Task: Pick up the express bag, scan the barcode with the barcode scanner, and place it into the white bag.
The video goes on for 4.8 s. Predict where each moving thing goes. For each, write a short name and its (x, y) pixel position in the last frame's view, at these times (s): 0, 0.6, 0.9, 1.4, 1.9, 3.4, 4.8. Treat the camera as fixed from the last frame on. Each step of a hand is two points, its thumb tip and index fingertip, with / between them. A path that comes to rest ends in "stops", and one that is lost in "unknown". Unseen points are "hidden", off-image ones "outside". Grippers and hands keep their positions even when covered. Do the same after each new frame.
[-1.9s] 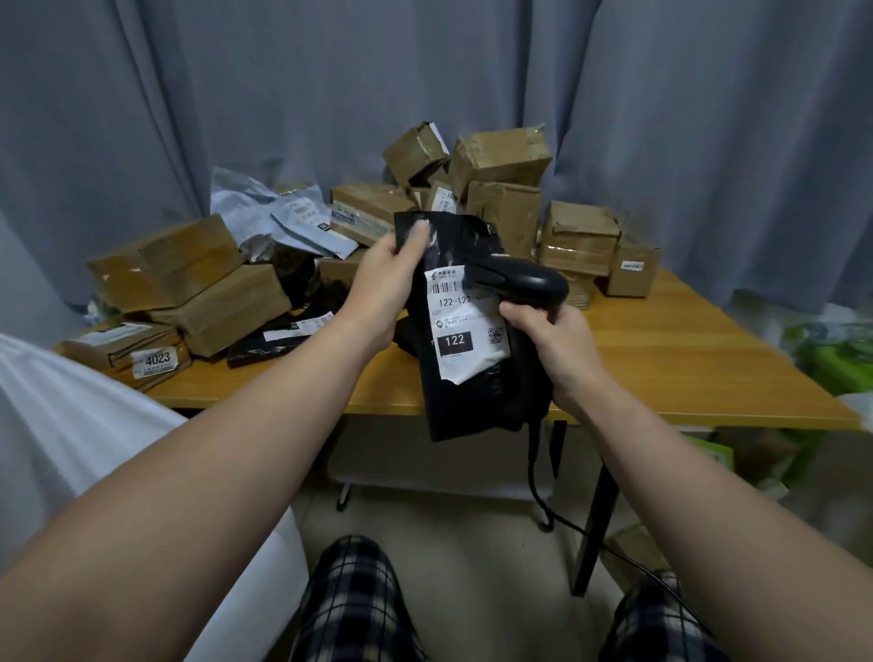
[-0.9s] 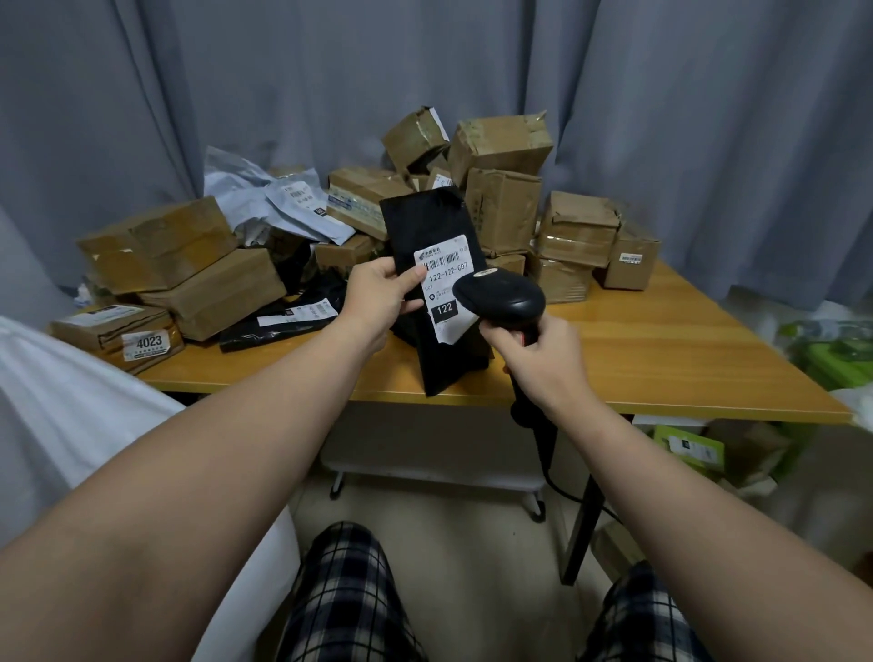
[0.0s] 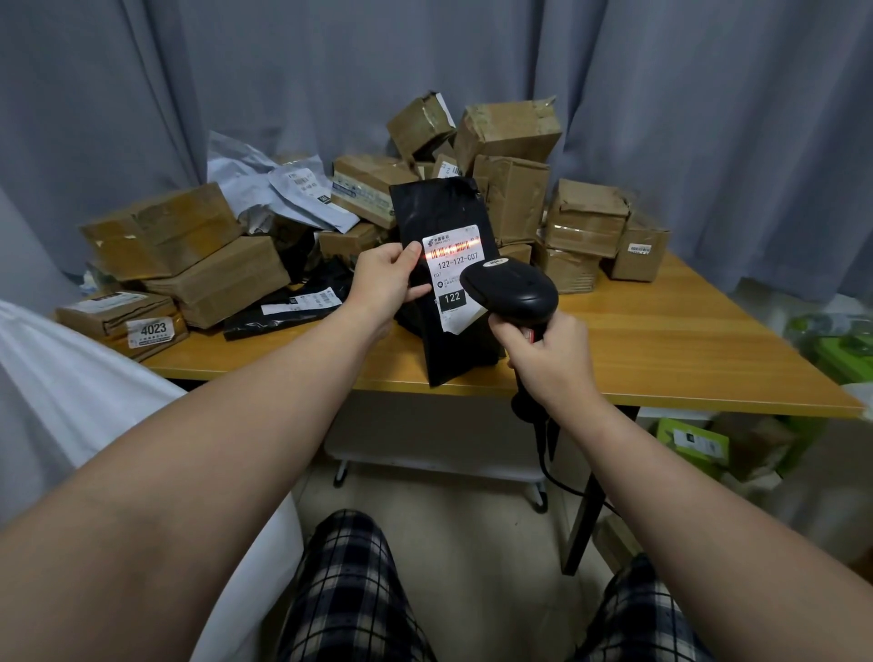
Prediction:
black barcode scanner: (516, 300) (488, 304) (319, 336) (101, 454) (145, 505) (515, 319) (571, 344)
black express bag: (447, 280) (421, 274) (281, 297) (44, 456) (92, 612) hidden hidden
black express bag: (409, 321) (409, 321) (409, 321) (409, 321) hidden (450, 289) (502, 338)
left hand: (414, 244)/(426, 259) (382, 258)/(401, 272) (236, 305)/(264, 309) outside (43, 580)/(27, 603) (424, 315)/(432, 309) (488, 333)/(490, 335)
right hand: (493, 315)/(522, 343) (467, 325)/(497, 345) (300, 358)/(331, 370) (82, 480)/(125, 481) (137, 523)/(168, 529) (499, 325)/(499, 342) (543, 346)/(543, 346)

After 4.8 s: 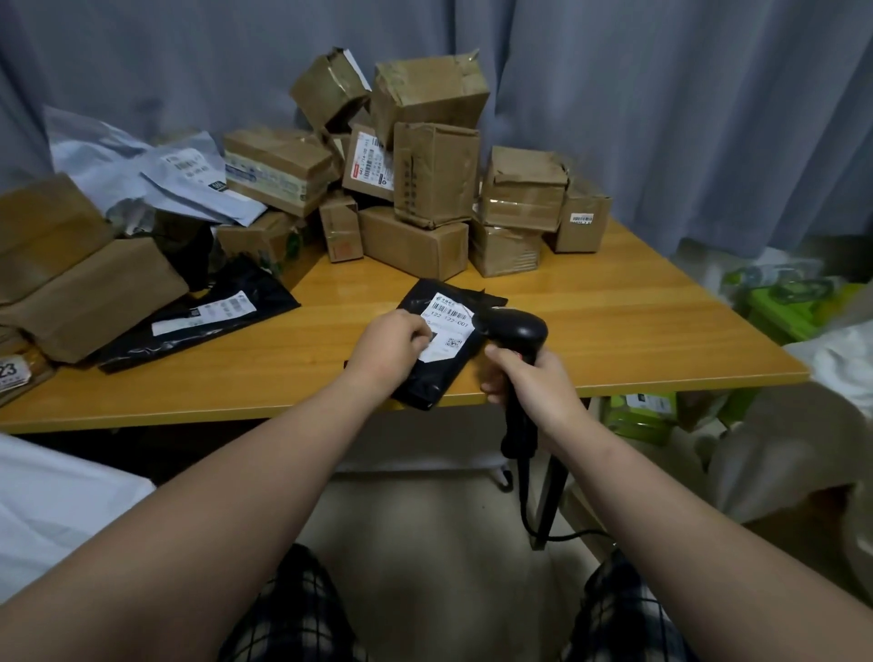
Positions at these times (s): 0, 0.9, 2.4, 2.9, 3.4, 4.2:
black barcode scanner: (516, 338) (464, 337) (576, 242) (486, 327) (488, 325) (59, 423)
black express bag: (439, 338) (424, 342) (450, 306) (410, 274) (408, 273) (74, 388)
left hand: (425, 333)/(427, 333) (429, 378)/(404, 341) (425, 285)/(422, 277) (368, 255)/(376, 266) (365, 253)/(373, 260) outside
right hand: (486, 345)/(486, 344) (426, 373)/(437, 347) (516, 262)/(543, 235) (450, 347)/(476, 377) (454, 345)/(468, 361) (17, 477)/(65, 482)

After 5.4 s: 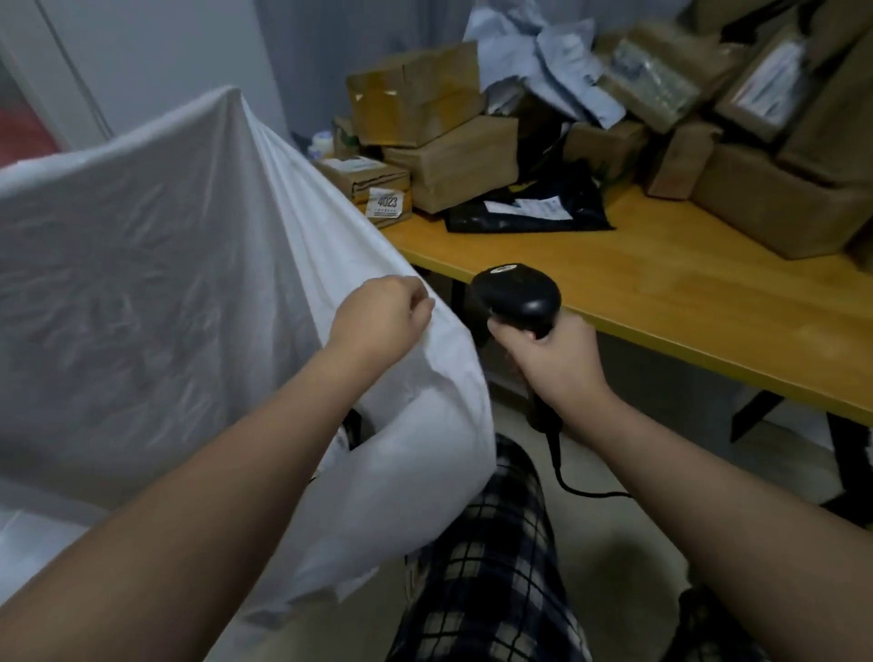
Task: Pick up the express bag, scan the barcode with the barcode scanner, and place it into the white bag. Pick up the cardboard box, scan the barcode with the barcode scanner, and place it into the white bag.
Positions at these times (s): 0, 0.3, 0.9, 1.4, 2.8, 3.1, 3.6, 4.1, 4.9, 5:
black barcode scanner: (521, 306) (730, 274) outside outside outside outside outside outside outside outside
small cardboard box with white labels: (835, 126) (835, 126) (864, 118) (819, 142) (767, 282) (798, 270) (798, 299) (821, 299) (793, 264) (791, 262)
left hand: (429, 291)/(426, 296) (619, 261)/(607, 260) outside outside/(801, 79) (825, 224)/(761, 196) (784, 234)/(762, 225) (831, 239)/(783, 242) (836, 308)/(813, 234) (842, 278)/(754, 194) (841, 276)/(750, 194)
right hand: (490, 318)/(507, 334) (681, 282)/(707, 316) outside outside outside outside outside outside outside outside

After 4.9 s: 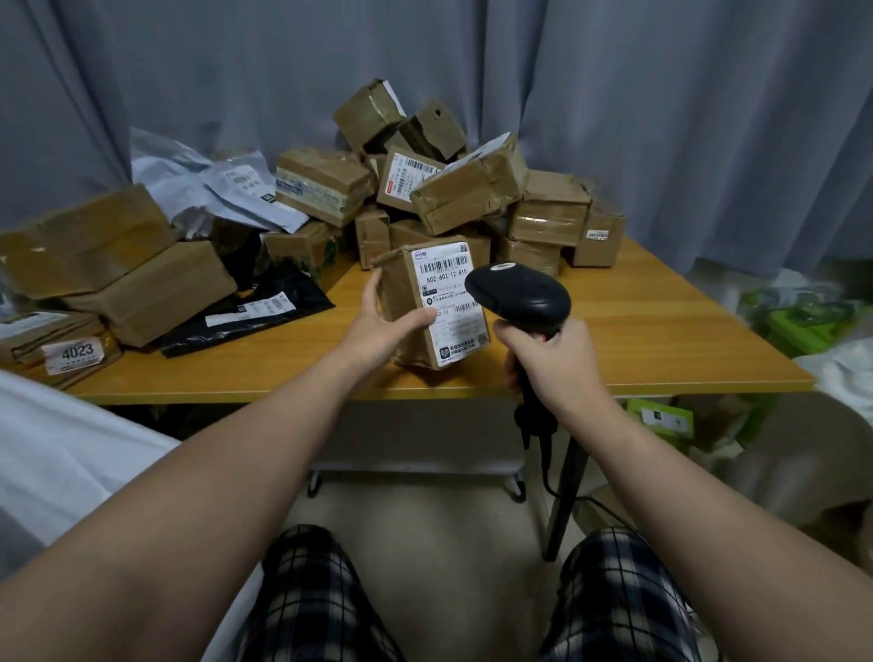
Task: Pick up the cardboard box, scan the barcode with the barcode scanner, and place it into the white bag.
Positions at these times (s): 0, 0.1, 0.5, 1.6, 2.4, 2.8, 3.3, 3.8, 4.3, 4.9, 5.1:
black barcode scanner: (522, 304) (523, 309) (526, 319) (509, 317) (12, 497) (86, 572) (76, 529) (194, 478) (186, 461) (189, 460) (124, 434)
small cardboard box with white labels: (431, 303) (430, 303) (432, 301) (414, 291) outside outside outside outside stops
large white bag: (68, 457) (68, 457) (68, 457) (68, 457) (68, 457) (68, 457) (68, 457) outside outside outside outside
left hand: (436, 311)/(381, 265) (436, 309)/(380, 266) (434, 306)/(380, 267) (423, 302)/(362, 262) outside (12, 647)/outside (22, 572)/outside (21, 592)/outside (16, 589)/outside outside/(105, 608) (176, 621)/(97, 566)
right hand: (498, 326)/(508, 356) (497, 332)/(508, 363) (504, 341)/(512, 371) (480, 337)/(490, 366) (17, 530)/(29, 522) (204, 495)/(224, 513) (92, 555)/(101, 543) (169, 543)/(191, 489) (136, 528)/(191, 469) (185, 507)/(186, 496) (113, 493)/(102, 482)

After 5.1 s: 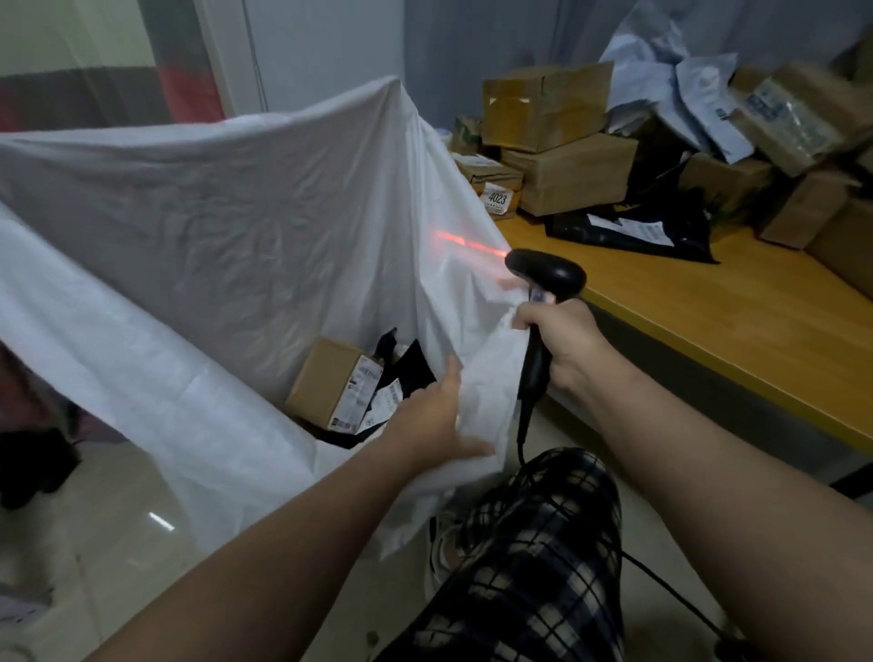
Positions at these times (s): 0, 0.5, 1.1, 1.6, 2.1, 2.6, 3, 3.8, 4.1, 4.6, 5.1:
black barcode scanner: (546, 287) (627, 259) (805, 282) outside outside outside outside outside outside outside outside
taped cardboard box labeled 010: outside outside outside outside outside outside outside outside outside outside (802, 253)
large white bag: (266, 314) (294, 332) (481, 282) stops
left hand: (496, 442)/(458, 365) (513, 360)/(491, 357) (692, 291)/(677, 266) outside outside outside outside outside outside outside (817, 325)/(712, 232)
right hand: (513, 325)/(513, 313) (585, 302)/(595, 287) (744, 310)/(761, 308) outside outside outside outside outside outside outside outside

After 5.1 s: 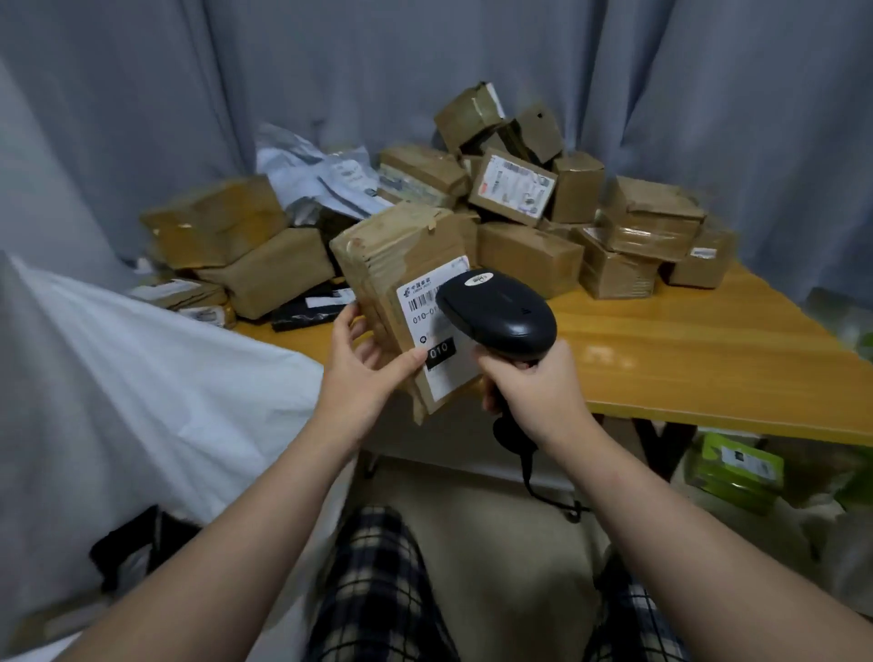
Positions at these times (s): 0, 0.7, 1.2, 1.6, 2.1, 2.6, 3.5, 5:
black barcode scanner: (501, 321) (215, 472) (272, 499) (379, 373) (594, 310) (643, 271) (644, 307) (626, 301)
taped cardboard box labeled 010: (409, 303) (166, 512) (182, 562) hidden hidden hidden hidden hidden
long plain cardboard box: (529, 257) (529, 257) (529, 257) (529, 257) (529, 257) (552, 237) (548, 290) (534, 305)
left hand: (436, 352)/(365, 300) (165, 567)/(132, 510) (184, 497)/(160, 460) (290, 376)/(280, 337) (513, 309)/(506, 275) (584, 265)/(575, 233) (555, 310)/(546, 293) (513, 307)/(478, 284)
right hand: (474, 353)/(479, 361) (221, 494)/(230, 493) (264, 522)/(290, 538) (377, 401)/(392, 407) (578, 331)/(588, 340) (622, 281)/(625, 296) (615, 314)/(614, 324) (593, 305)/(605, 295)

